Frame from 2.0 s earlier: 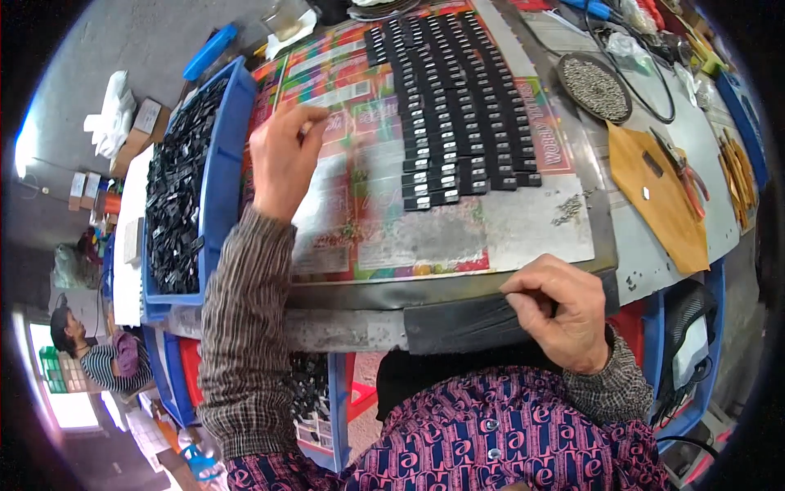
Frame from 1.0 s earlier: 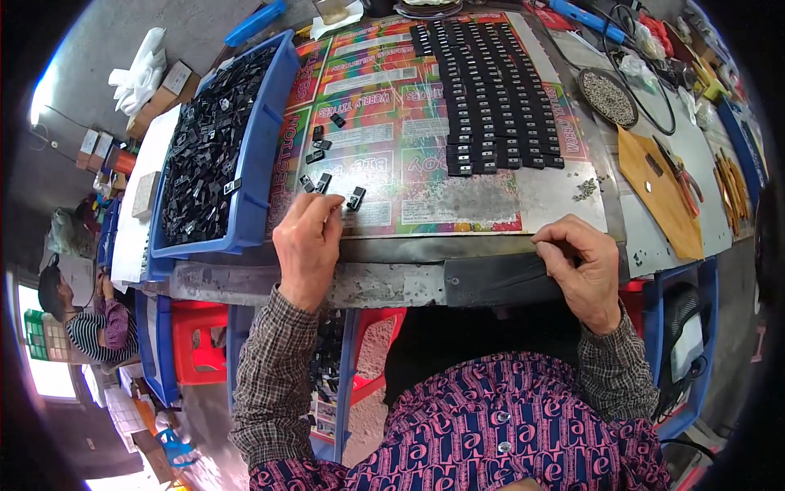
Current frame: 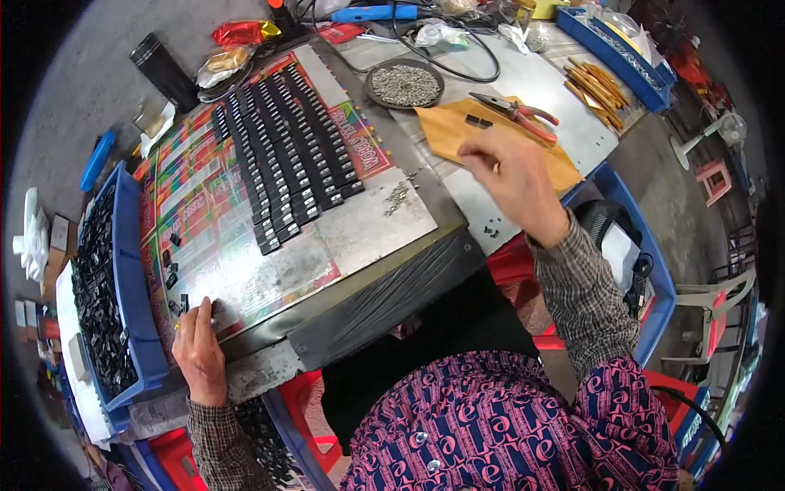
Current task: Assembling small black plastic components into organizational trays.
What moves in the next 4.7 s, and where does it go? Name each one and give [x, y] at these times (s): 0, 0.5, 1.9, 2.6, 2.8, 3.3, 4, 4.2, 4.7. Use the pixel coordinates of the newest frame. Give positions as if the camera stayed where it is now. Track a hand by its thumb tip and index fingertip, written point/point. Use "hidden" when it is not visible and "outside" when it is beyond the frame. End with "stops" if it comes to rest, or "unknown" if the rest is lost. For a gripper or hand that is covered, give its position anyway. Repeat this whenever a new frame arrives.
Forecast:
small black plastic component: [213, 308] [216, 314] [267, 330] [367, 301] [376, 303] [374, 303] [361, 303] [358, 302] [363, 305]
left hand: [205, 324]/[204, 300] [206, 329]/[207, 307] [257, 343]/[256, 327] [360, 316]/[361, 298] [373, 315]/[372, 298] [377, 315]/[373, 295] [363, 312]/[363, 302] stops
right hand: [469, 161]/[467, 156] [474, 145]/[476, 139] [468, 134]/[471, 128] [408, 263]/[407, 259] [386, 301]/[386, 297] [381, 294]/[384, 293] [386, 307]/[375, 296] [383, 306]/[370, 295] [381, 308]/[362, 293]

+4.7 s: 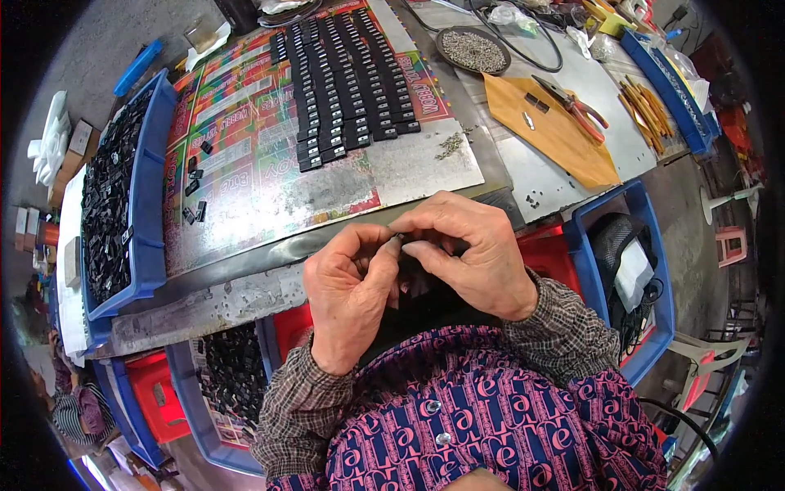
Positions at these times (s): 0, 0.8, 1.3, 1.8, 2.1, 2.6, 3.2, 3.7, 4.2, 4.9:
small black plastic component: [399, 238] [353, 211] [269, 120] [277, 74] [283, 65] stops
small black plastic component: [206, 146] [206, 146] [206, 146] hidden hidden hidden [208, 149] [262, 181] [266, 194] [267, 199]
left hand: [394, 244]/[395, 240] [349, 230]/[346, 202] [267, 131]/[263, 120] [274, 81]/[272, 75] [277, 71]/[275, 65] [211, 115]/[212, 108] [195, 158]/[199, 148] [247, 186]/[248, 173] [245, 214]/[248, 195] [261, 208]/[257, 198]
right hand: [416, 246]/[401, 225] [399, 218]/[388, 196] [405, 210]/[396, 184] [403, 225]/[393, 201] [403, 227]/[397, 202] [404, 221]/[398, 201] [407, 215]/[399, 199] stops

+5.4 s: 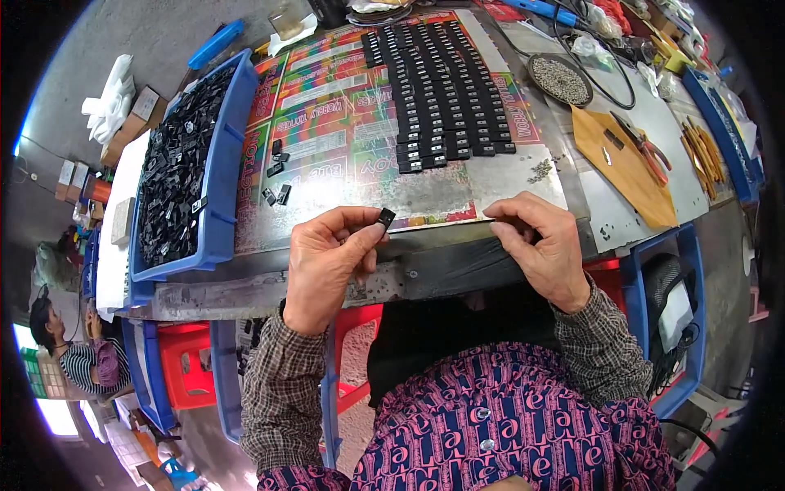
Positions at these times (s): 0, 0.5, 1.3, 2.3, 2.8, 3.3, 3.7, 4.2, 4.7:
small black plastic component: [385, 218] [399, 218] [385, 208] [376, 214] [469, 246] [485, 254] [485, 254] [484, 249] [483, 248]
left hand: [377, 226]/[381, 218] [391, 226]/[395, 215] [368, 223]/[376, 209] [369, 223]/[365, 211] [463, 256]/[462, 241] [483, 268]/[481, 252] [485, 266]/[481, 250] [481, 263]/[480, 248] [478, 262]/[477, 246]
right hand: [499, 229]/[497, 213] [553, 210]/[550, 196] [614, 154]/[611, 148] [604, 161]/[603, 160] [525, 244]/[524, 235] [496, 253]/[496, 249] [501, 255]/[499, 247] stops

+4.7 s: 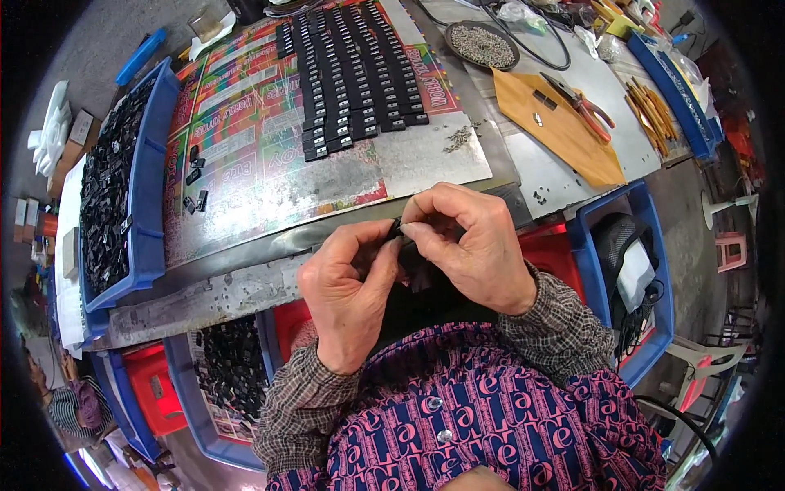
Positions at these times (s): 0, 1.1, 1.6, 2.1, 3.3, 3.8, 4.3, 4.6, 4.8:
small black plastic component: [395, 228] [391, 222] [392, 217] [385, 216] [389, 221] [392, 222] [376, 209] [285, 143] [272, 104]
left hand: [392, 243]/[389, 227] [389, 236]/[388, 219] [385, 234]/[384, 217] [380, 226]/[376, 216] [382, 227]/[383, 220] [385, 228]/[383, 219] [369, 229]/[364, 202] [285, 159]/[280, 149] [274, 115]/[268, 108]
right hand: [412, 227]/[415, 220] [407, 216]/[408, 212] [407, 218]/[404, 212] [412, 226]/[403, 211] [409, 229]/[390, 204] [405, 229]/[389, 210] [395, 214]/[386, 196] [401, 198]/[397, 185] [405, 203]/[398, 188]

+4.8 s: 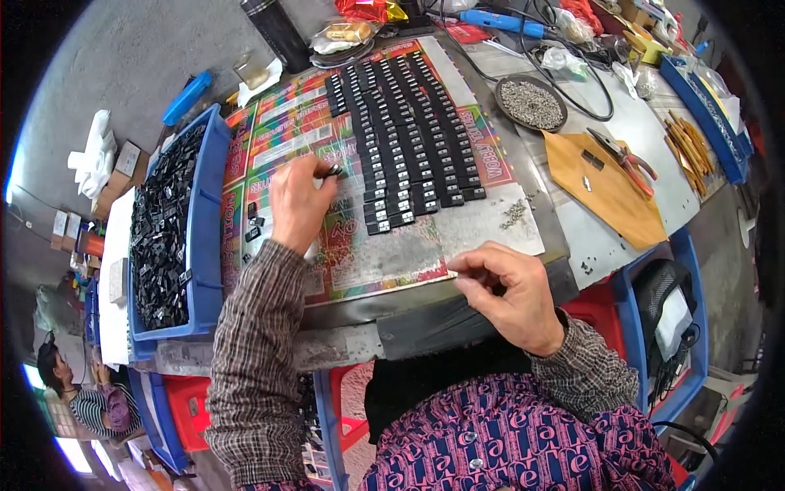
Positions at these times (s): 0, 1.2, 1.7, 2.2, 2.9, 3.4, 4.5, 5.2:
small black plastic component: [331, 172] [342, 120] stops
small black plastic component: [264, 261] [264, 261] [264, 261] [282, 273] [294, 272] [333, 292] [380, 308] [470, 319]
left hand: [332, 179]/[326, 171] [279, 177]/[279, 169] [250, 268]/[248, 260] [277, 286]/[275, 278] [282, 279]/[284, 269] [318, 298]/[320, 289] [361, 316]/[362, 308] [457, 325]/[457, 309]
right hand: [462, 281]/[456, 267] [461, 290]/[456, 279] [462, 283]/[455, 274] [462, 278]/[455, 270] [472, 280]/[468, 273] [595, 183]/[592, 176] [585, 178]/[585, 172] [485, 313]/[484, 308]

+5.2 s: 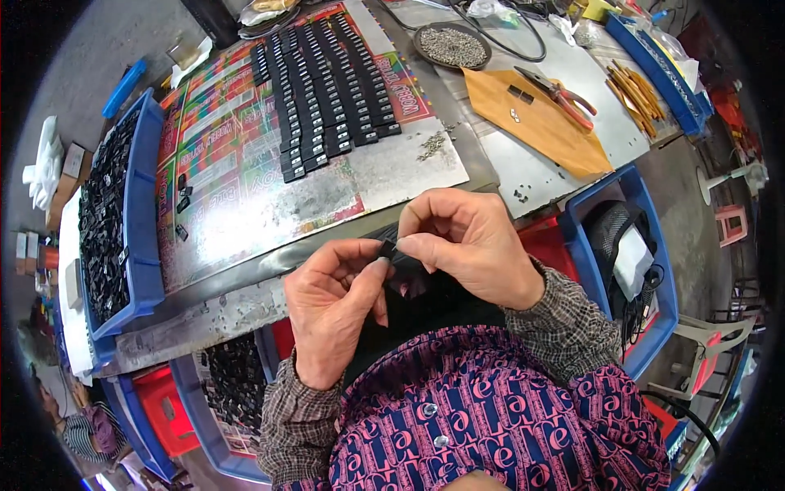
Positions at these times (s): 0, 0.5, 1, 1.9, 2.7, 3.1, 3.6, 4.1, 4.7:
small black plastic component: [386, 250] [383, 252] [379, 249] [381, 247] [368, 241] [371, 241] [369, 241] [358, 234] [257, 143]
left hand: [378, 263]/[377, 246] [382, 264]/[379, 248] [381, 262]/[376, 247] [381, 262]/[378, 246] [366, 253]/[362, 245] [363, 248]/[360, 245] [362, 249]/[357, 243] [350, 252]/[344, 227] [257, 150]/[251, 143]
right hand: [405, 245]/[404, 241] [391, 247]/[392, 242] [391, 248]/[388, 240] [393, 241]/[393, 236] [394, 247]/[383, 235] [391, 244]/[377, 226] [386, 247]/[371, 228] [377, 237]/[362, 216] [374, 235]/[361, 210]

